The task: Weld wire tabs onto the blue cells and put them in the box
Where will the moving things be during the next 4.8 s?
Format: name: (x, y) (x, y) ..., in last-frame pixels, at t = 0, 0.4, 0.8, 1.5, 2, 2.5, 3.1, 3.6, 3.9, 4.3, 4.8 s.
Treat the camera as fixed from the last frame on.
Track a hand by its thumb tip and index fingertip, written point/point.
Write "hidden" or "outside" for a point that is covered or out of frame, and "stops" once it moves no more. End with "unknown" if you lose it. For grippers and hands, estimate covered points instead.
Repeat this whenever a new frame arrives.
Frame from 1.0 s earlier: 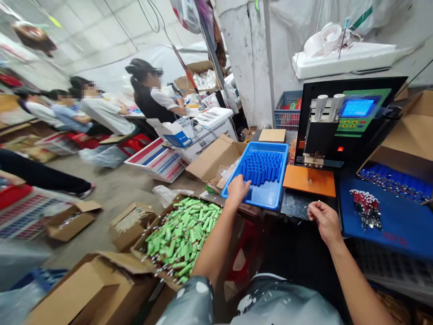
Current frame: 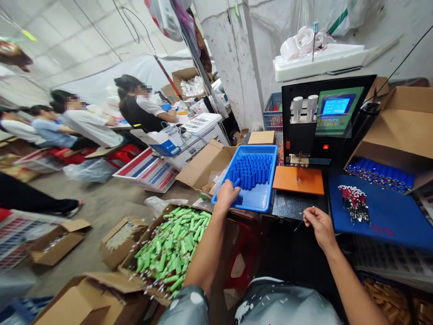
blue cylindrical cell: (237, 183) (273, 171) (292, 174) (298, 173) (297, 173) (297, 173) (297, 173) (296, 173) (299, 176) stops
red and black wire lead with tabs: (300, 223) (311, 212) (319, 205) (304, 174) (301, 172) (302, 171) (302, 172) (302, 174) stops
left hand: (235, 188)/(232, 186) (277, 175)/(275, 172) (296, 177)/(294, 179) (302, 177)/(302, 174) (300, 177)/(301, 172) (299, 177)/(300, 172) (300, 177)/(300, 172) (299, 177)/(300, 173) (293, 181)/(293, 175) (294, 184)/(294, 186) (295, 183)/(296, 184)
right hand: (304, 210)/(305, 214) (310, 205)/(309, 209) (318, 199)/(317, 203) (306, 168)/(306, 173) (302, 167)/(300, 171) stops

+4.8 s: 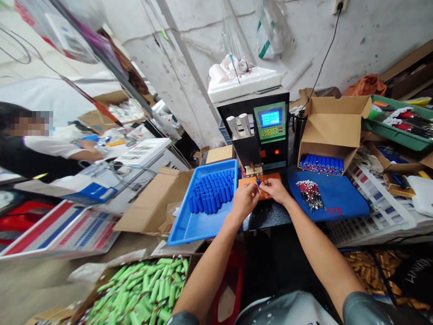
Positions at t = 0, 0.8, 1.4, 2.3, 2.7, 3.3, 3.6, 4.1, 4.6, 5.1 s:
blue cylindrical cell: (258, 182) (261, 189) (263, 190) (256, 187) (256, 182) (257, 181) (257, 181) (256, 181) (257, 182) (271, 184)
left hand: (257, 192)/(258, 192) (261, 192)/(263, 183) (263, 193)/(264, 186) (260, 185)/(261, 183) (260, 185)/(260, 184) (260, 186)/(260, 183) (260, 186)/(260, 183) (259, 186)/(260, 183) (260, 187)/(261, 185) (273, 190)/(272, 185)
right hand: (259, 186)/(262, 189) (266, 178)/(270, 182) (266, 179)/(270, 183) (264, 177)/(268, 181) (262, 175)/(265, 180) unknown

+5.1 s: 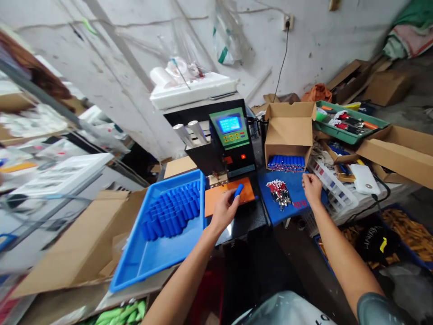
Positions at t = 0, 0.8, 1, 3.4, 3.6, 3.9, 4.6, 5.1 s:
blue cylindrical cell: (238, 190) (272, 163) (272, 162) hidden hidden hidden hidden hidden
red and black wire lead with tabs: (233, 199) (272, 170) (273, 168) hidden hidden hidden hidden hidden
left hand: (241, 196)/(240, 191) (272, 163)/(271, 163) (273, 163)/(271, 162) (208, 219)/(215, 213) (209, 218)/(215, 213) (212, 218)/(215, 213) stops

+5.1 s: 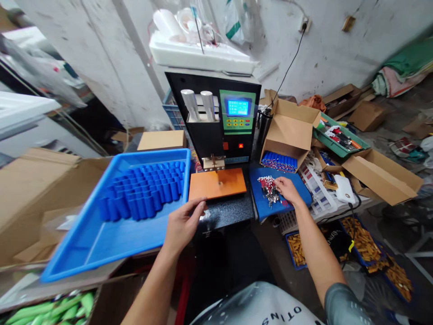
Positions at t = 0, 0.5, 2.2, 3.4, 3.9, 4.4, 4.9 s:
red and black wire lead with tabs: (275, 183) (266, 181) (291, 172) (239, 194) (218, 195) (218, 200) (224, 203)
left hand: (205, 204)/(206, 199) (265, 183)/(262, 183) (269, 176)/(268, 181) (233, 193)/(234, 192) (218, 198)/(220, 201) (163, 206)/(165, 204) (123, 211)/(118, 198)
right hand: (273, 180)/(276, 186) (270, 183)/(268, 185) (291, 169)/(291, 175) (245, 180)/(246, 184) (219, 194)/(221, 193) (215, 198)/(220, 199) (222, 200)/(227, 202)

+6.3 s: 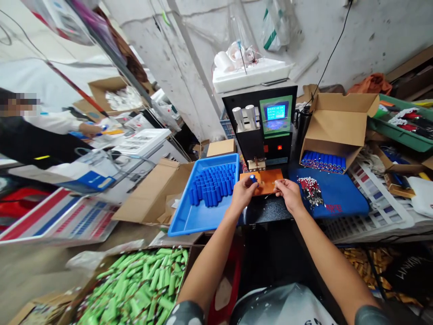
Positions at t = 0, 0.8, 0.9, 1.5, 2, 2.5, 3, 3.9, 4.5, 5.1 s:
red and black wire lead with tabs: (275, 186) (264, 175) (264, 175) (263, 174) (263, 174) (263, 177) (264, 180) (265, 180) stops
right hand: (275, 181)/(276, 184) (263, 172)/(263, 175) (263, 172)/(262, 175) (261, 171)/(261, 175) (261, 172)/(261, 175) (263, 176)/(266, 181) (262, 179)/(266, 184) (266, 180)/(268, 184) (268, 175)/(273, 181) (266, 174)/(271, 180)

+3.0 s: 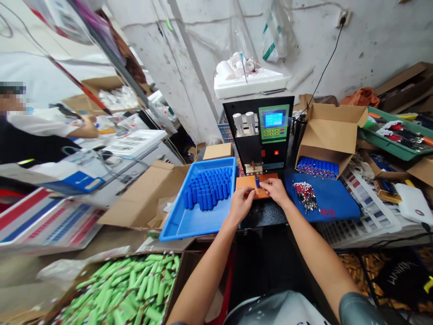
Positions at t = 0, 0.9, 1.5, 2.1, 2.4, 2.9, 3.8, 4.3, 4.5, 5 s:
blue cylindrical cell: (257, 182) (257, 181) (252, 182) (255, 181) (256, 180) (256, 180) (257, 181) (275, 181) (294, 168) (302, 162)
red and black wire lead with tabs: (260, 184) (262, 184) (263, 184) (264, 182) (262, 180) (259, 177) (261, 180) (271, 189) (297, 179) (302, 169)
left hand: (255, 190)/(255, 189) (257, 195)/(262, 185) (258, 185)/(259, 183) (259, 185)/(260, 183) (258, 185)/(259, 182) (257, 184)/(259, 181) (259, 185)/(260, 182) (277, 187)/(277, 181) (298, 173)/(297, 172) (305, 161)/(299, 163)

